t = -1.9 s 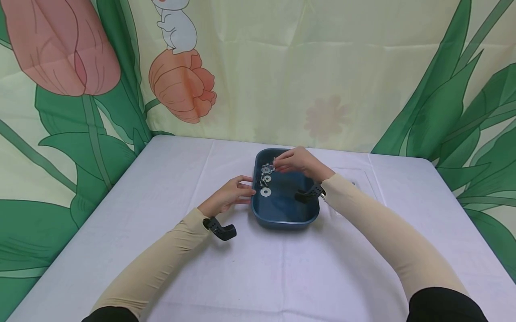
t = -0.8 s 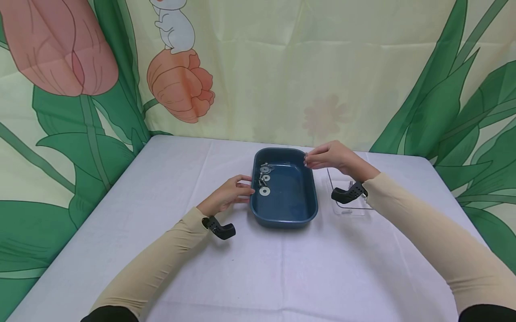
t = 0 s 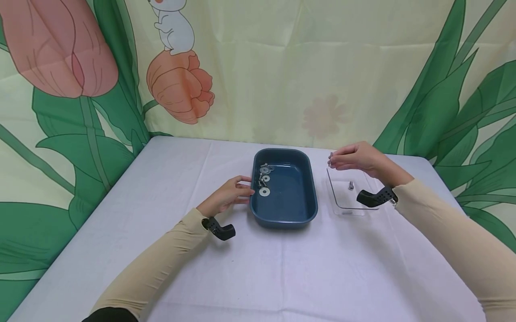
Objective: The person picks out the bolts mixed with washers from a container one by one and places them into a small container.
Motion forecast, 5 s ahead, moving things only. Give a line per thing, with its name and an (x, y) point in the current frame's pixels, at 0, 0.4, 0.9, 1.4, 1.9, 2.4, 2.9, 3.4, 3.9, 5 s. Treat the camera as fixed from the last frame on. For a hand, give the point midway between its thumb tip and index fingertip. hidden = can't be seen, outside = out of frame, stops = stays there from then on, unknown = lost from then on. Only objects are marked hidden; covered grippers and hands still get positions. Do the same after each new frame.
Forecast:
thin silver bolt: (331, 161) (343, 163) (354, 167) (356, 176) (359, 179) (336, 187) stops
right hand: (333, 161) (346, 163) (355, 168) (357, 177) (360, 179) (364, 174) (363, 171) (353, 166) (327, 160) (294, 162)

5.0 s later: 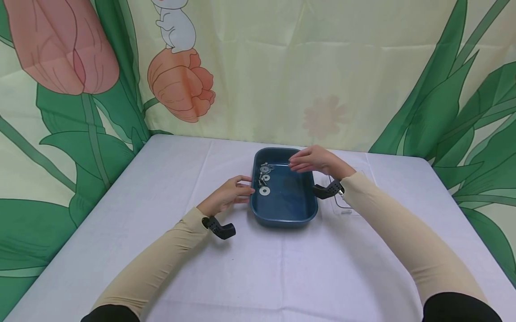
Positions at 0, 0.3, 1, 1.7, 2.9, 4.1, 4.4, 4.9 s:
right hand: (294, 161) (289, 164) (276, 172) (265, 178) (262, 183) (261, 182) stops

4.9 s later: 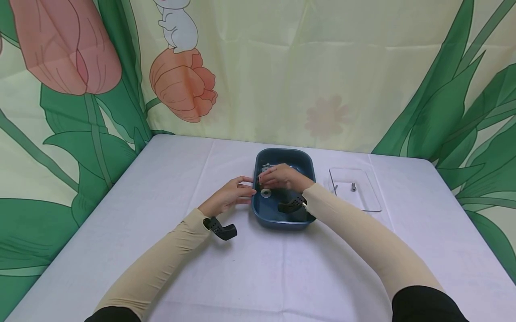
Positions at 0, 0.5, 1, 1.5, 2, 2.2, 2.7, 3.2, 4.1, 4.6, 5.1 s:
silver hex bolt: (261, 180) (264, 174) (280, 167) (299, 164) (323, 165) (332, 165) (350, 169) (363, 179) (338, 201) stops
right hand: (263, 179) (268, 172) (283, 165) (304, 163) (325, 164) (335, 163) (353, 168) (365, 179) (371, 185) (370, 180) (358, 175)

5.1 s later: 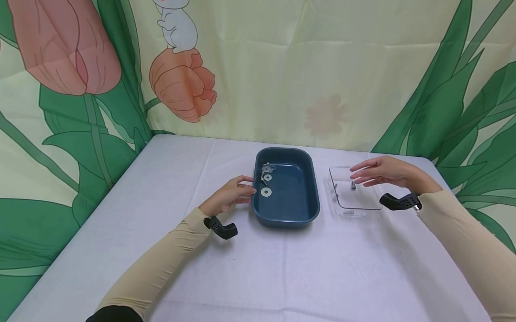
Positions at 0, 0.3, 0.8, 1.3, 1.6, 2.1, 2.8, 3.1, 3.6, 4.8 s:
right hand: (358, 174) (347, 170) (324, 162) (302, 164) (291, 167) (276, 171) (268, 177) (266, 178) (263, 182) (262, 177)

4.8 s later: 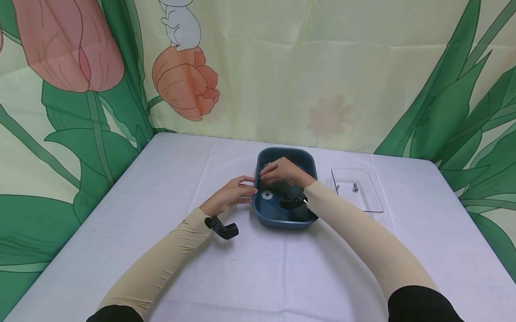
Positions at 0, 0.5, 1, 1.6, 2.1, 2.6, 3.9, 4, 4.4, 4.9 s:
dark gray hex bolt: (261, 178) (264, 174) (271, 168) (290, 167) (312, 165) (334, 166) (360, 174) (360, 175) (366, 179) (358, 198)
right hand: (263, 177) (267, 171) (275, 166) (294, 163) (316, 163) (338, 163) (365, 173) (366, 175) (368, 178) (371, 177)

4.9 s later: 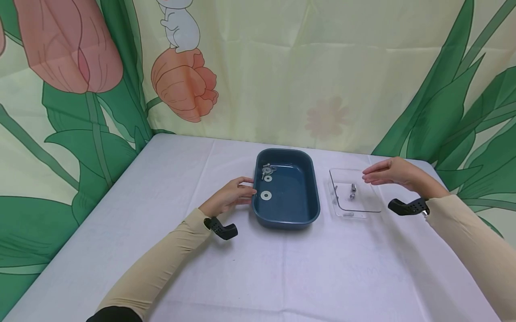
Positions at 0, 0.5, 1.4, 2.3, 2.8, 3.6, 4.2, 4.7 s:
right hand: (368, 178) (368, 177) (341, 163) (301, 164) (290, 166) (280, 169) (275, 171) (270, 172)

